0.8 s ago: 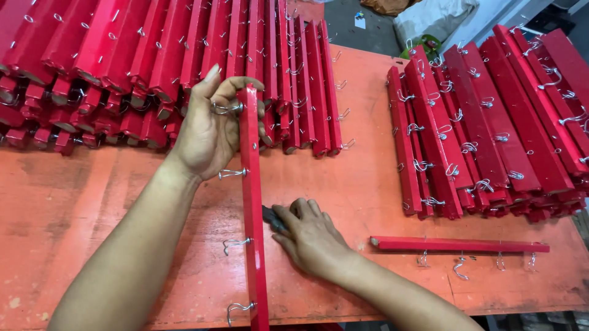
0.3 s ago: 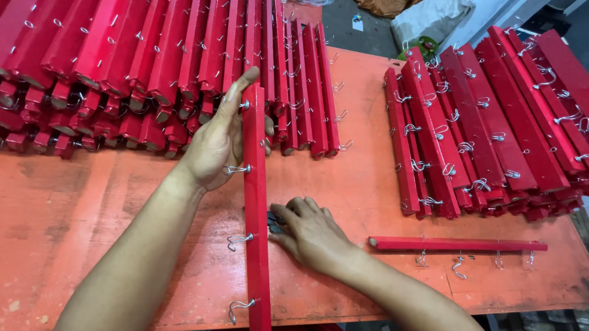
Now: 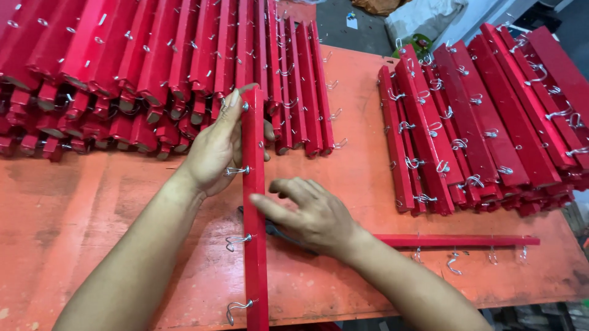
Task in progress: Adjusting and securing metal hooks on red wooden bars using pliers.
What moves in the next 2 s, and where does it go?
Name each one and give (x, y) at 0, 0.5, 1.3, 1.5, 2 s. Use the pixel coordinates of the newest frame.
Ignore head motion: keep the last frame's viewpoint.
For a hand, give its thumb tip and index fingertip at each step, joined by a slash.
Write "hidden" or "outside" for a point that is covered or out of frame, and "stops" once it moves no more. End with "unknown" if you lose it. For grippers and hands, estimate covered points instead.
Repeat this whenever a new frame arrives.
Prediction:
red wooden bar with metal hooks: (255, 206) (262, 205) (282, 188) (267, 209) (295, 169)
left hand: (239, 100)/(257, 88) (256, 128)/(264, 113) (277, 146)/(289, 132) (272, 149)/(287, 141) (251, 151)/(266, 150)
right hand: (269, 218)/(255, 197) (278, 203)/(259, 187) (299, 183)/(291, 166) (317, 162)/(312, 147) (343, 139)/(341, 125)

